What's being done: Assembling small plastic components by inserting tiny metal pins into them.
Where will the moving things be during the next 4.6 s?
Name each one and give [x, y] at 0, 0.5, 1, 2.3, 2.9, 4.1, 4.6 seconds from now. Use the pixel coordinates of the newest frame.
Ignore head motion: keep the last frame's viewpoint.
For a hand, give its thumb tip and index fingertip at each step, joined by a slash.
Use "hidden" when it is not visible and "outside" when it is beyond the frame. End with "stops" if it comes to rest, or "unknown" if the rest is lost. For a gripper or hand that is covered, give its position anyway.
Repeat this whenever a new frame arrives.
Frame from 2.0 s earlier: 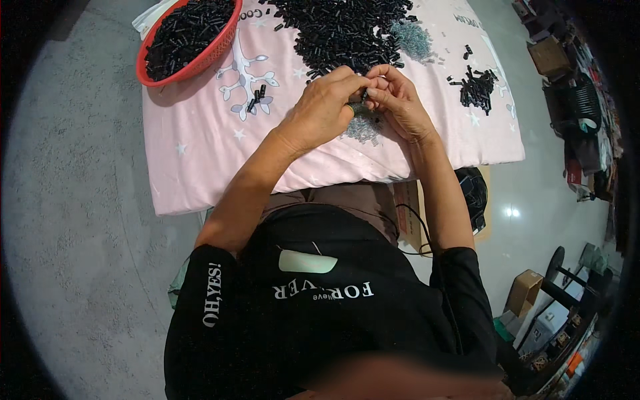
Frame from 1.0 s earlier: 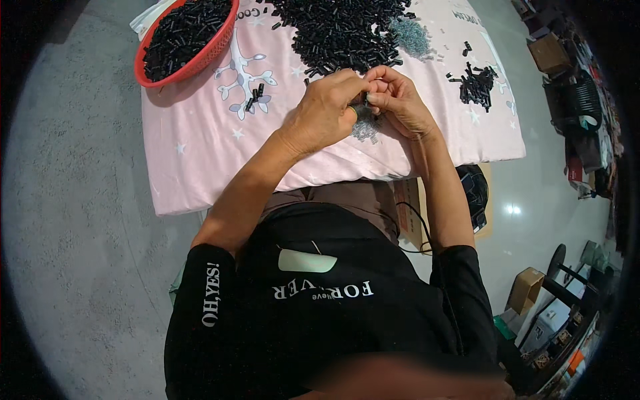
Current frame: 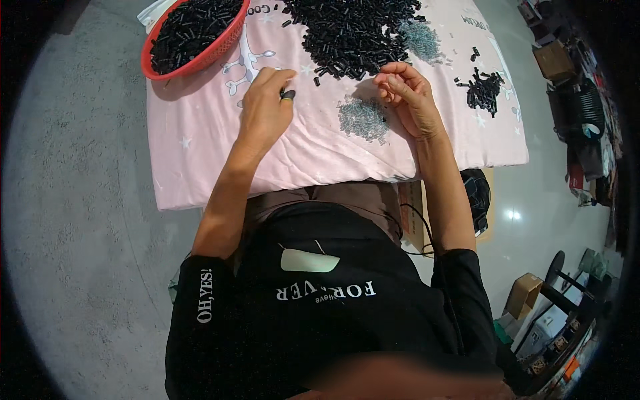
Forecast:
left hand: [283, 95]/[293, 78] [318, 79]/[322, 71] [329, 74]/[337, 65] [358, 48]/[365, 43] [349, 77]/[358, 71] [352, 92]/[361, 79] [360, 92]/[367, 80]
right hand: [389, 78]/[384, 70] [386, 78]/[382, 70] [386, 78]/[382, 69] [389, 74]/[385, 66] [398, 68]/[394, 60] [375, 86]/[370, 78] [374, 88]/[367, 75]

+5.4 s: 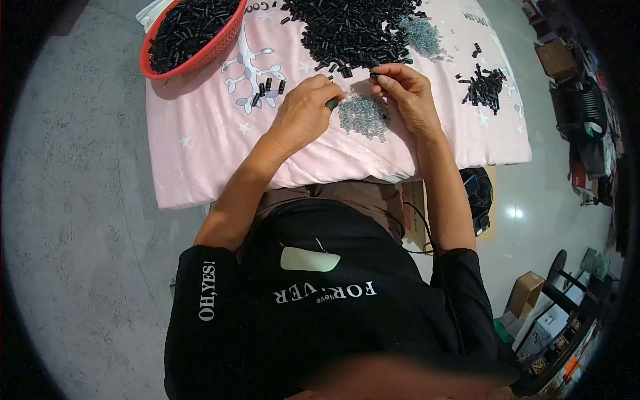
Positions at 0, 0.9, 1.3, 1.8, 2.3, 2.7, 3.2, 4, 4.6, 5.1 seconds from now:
small black plastic component: [374, 76] [369, 84] [374, 78] [372, 80] [374, 78] [373, 79] [371, 82] [369, 88] stops
left hand: [325, 103]/[339, 98] [341, 91]/[354, 78] [319, 77]/[330, 67] [315, 90]/[329, 82] [336, 90]/[352, 76] [354, 87]/[360, 74] [345, 93]/[359, 80] [341, 98]/[357, 90] [359, 98]/[363, 89] [351, 97]/[369, 77]

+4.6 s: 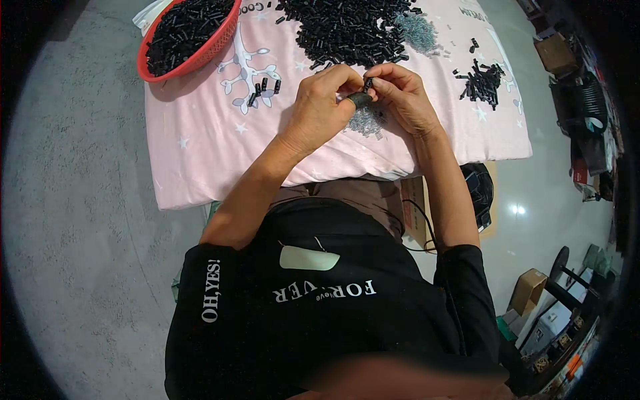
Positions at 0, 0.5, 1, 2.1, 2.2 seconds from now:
small black plastic component: [368, 84] [369, 86] [372, 90] [295, 76] [290, 77]
left hand: [356, 95]/[359, 86] [347, 95]/[365, 74] [352, 98]/[379, 79] [300, 81]/[299, 69] [294, 83]/[293, 71]
right hand: [374, 81]/[367, 74] [373, 83]/[369, 74] [376, 85]/[371, 67] [398, 65]/[390, 57] [398, 64]/[391, 56]

